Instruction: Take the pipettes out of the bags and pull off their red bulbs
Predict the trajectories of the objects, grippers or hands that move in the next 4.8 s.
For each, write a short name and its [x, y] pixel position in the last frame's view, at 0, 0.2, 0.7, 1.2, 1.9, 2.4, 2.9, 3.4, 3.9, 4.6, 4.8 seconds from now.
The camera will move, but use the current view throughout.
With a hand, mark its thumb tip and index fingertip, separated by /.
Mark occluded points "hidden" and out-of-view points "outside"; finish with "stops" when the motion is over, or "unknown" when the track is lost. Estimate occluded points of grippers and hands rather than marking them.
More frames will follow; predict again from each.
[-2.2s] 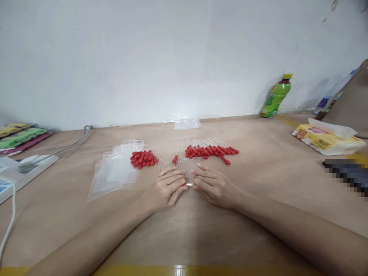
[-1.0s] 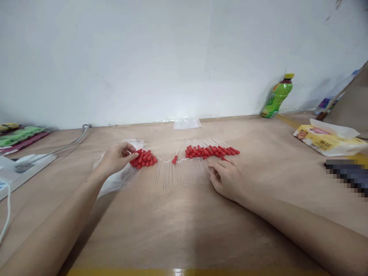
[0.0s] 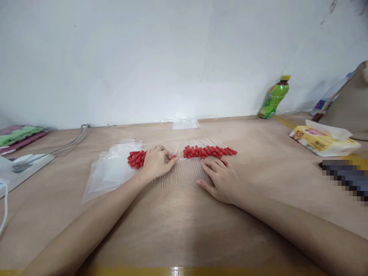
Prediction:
red rubber bulb: [172, 157] [169, 153] [166, 161] [177, 178] [184, 182] [185, 185] [136, 152] [132, 153] [139, 155] hidden hidden
clear glass pipette tube: [178, 149] [175, 146] [174, 151] [193, 176] [195, 180] [194, 185] [207, 164] [210, 163] [208, 171] hidden hidden
left hand: [176, 158]/[170, 160] [170, 154]/[165, 158] [166, 163]/[163, 165] [178, 180]/[175, 178] [187, 185]/[191, 179] [185, 187]/[190, 183] [144, 152]/[146, 149] [136, 149]/[130, 151] [149, 149]/[147, 151] [190, 146]/[185, 154] [186, 145]/[183, 152]
right hand: [199, 181]/[201, 166] [199, 182]/[201, 166] [198, 180]/[200, 165] [200, 178]/[197, 163] [193, 184]/[188, 181] [196, 187]/[193, 188] [212, 168]/[210, 168] [217, 167]/[212, 164] [209, 171]/[207, 169] [203, 174]/[204, 166] [204, 173]/[204, 164]

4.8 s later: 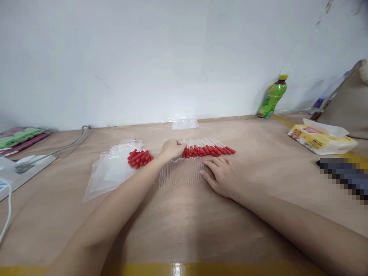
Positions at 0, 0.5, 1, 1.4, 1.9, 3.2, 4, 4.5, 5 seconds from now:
red rubber bulb: [185, 150] [176, 177] [183, 183] [183, 186] [183, 188] [143, 157] [144, 158] hidden hidden
clear glass pipette tube: [187, 142] [191, 173] [195, 182] [194, 185] [193, 188] [205, 161] [207, 169] hidden hidden
left hand: [185, 145]/[182, 152] [173, 180]/[171, 179] [184, 187]/[186, 181] [185, 188]/[186, 185] [183, 190]/[184, 188] [145, 157]/[150, 154] [153, 161]/[152, 158] [180, 154]/[176, 154] [185, 150]/[182, 155]
right hand: [202, 172]/[202, 163] [198, 181]/[194, 165] [194, 183]/[192, 181] [191, 185]/[190, 187] [194, 189]/[192, 191] [212, 164]/[211, 165] [213, 171]/[207, 166] [204, 173]/[205, 168] [204, 174]/[203, 167]

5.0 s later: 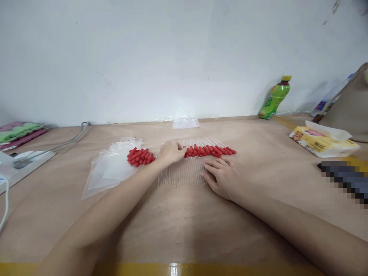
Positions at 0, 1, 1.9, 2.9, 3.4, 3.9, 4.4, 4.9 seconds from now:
red rubber bulb: [185, 151] [171, 164] [185, 181] [184, 185] [184, 180] stops
clear glass pipette tube: [186, 143] [183, 155] [196, 181] [195, 186] [195, 180] [196, 182] stops
left hand: [185, 149]/[182, 154] [168, 169]/[165, 168] [188, 185]/[193, 179] [184, 187]/[187, 186] [187, 183]/[189, 179] stops
right hand: [204, 174]/[203, 167] [205, 168]/[204, 155] [194, 184]/[191, 178] [197, 189]/[193, 188] [195, 183]/[189, 177] [194, 184]/[191, 185] stops

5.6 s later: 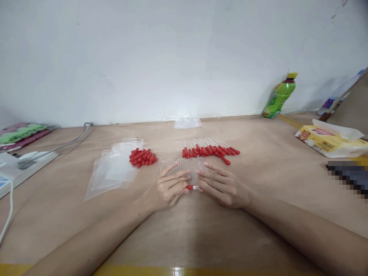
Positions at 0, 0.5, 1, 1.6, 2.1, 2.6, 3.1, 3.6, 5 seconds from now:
red rubber bulb: [189, 187] [151, 147] [149, 155] hidden hidden hidden hidden hidden hidden
clear glass pipette tube: [200, 187] [210, 162] [212, 167] hidden hidden hidden hidden hidden hidden
red rubber bulb: hidden hidden hidden hidden [196, 147] [179, 160] [185, 177] [188, 180] [142, 154]
clear glass pipette tube: hidden hidden hidden hidden [196, 140] [193, 153] [199, 177] [199, 180] [214, 160]
left hand: [188, 190]/[191, 188] [151, 151]/[155, 147] [152, 154]/[151, 156] [165, 151]/[165, 151] [201, 145]/[195, 149] [178, 161]/[175, 161] [184, 180]/[182, 175] [190, 184]/[194, 177] [147, 154]/[144, 154]
right hand: [203, 190]/[198, 186] [215, 167]/[210, 161] [219, 167]/[215, 168] [208, 175]/[209, 170] [211, 170]/[210, 168] [210, 170]/[210, 152] [200, 178]/[196, 177] [196, 181]/[193, 180] [222, 163]/[219, 162]

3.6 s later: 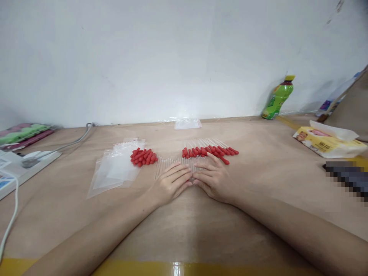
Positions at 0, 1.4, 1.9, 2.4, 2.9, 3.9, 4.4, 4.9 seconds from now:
red rubber bulb: [187, 179] [143, 154] [138, 153] hidden hidden hidden hidden hidden
clear glass pipette tube: [198, 179] [214, 160] [214, 167] hidden hidden hidden hidden hidden
red rubber bulb: hidden hidden hidden [186, 151] [184, 147] [187, 179] [187, 181] [186, 183]
clear glass pipette tube: hidden hidden hidden [186, 142] [186, 139] [197, 178] [197, 181] [196, 183]
left hand: [189, 183]/[194, 176] [147, 154]/[145, 154] [144, 150]/[143, 151] [179, 152]/[175, 151] [184, 147]/[179, 151] [189, 183]/[191, 177] [191, 183]/[193, 180] [187, 184]/[190, 182]
right hand: [196, 180]/[192, 179] [221, 162]/[218, 162] [217, 164]/[217, 166] [209, 170]/[211, 168] [211, 168]/[210, 163] [198, 180]/[195, 177] [197, 183]/[192, 181] [200, 185]/[196, 184]

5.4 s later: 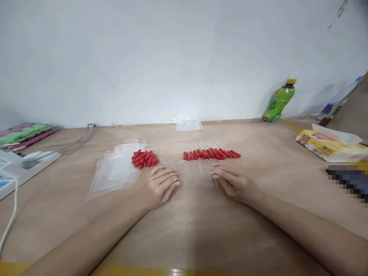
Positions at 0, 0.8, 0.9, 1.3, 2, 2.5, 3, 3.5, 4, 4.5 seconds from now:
red rubber bulb: [175, 182] [140, 155] [139, 155] [138, 154] hidden hidden hidden hidden hidden hidden
red rubber bulb: [185, 156] [185, 156] [185, 156] [185, 156] [185, 157] [174, 167] [181, 185] [187, 186] [187, 190] [186, 193]
clear glass pipette tube: hidden hidden hidden [186, 147] [185, 146] [191, 161] [196, 182] [197, 186] [197, 189] [197, 191]
left hand: [179, 183]/[182, 181] [143, 154]/[141, 154] [143, 154]/[141, 154] [145, 151]/[143, 152] [184, 152]/[180, 157] [175, 168]/[175, 164] [186, 187]/[186, 182] [189, 189]/[193, 185] [186, 191]/[191, 190] [184, 194]/[189, 192]
right hand: [215, 178]/[211, 177] [220, 171]/[218, 173] [219, 171]/[217, 173] [216, 172]/[215, 174] [220, 166]/[216, 161] [213, 173]/[212, 155] [197, 184]/[191, 180] [197, 187]/[191, 186] [199, 191]/[194, 192] [205, 193]/[198, 191]

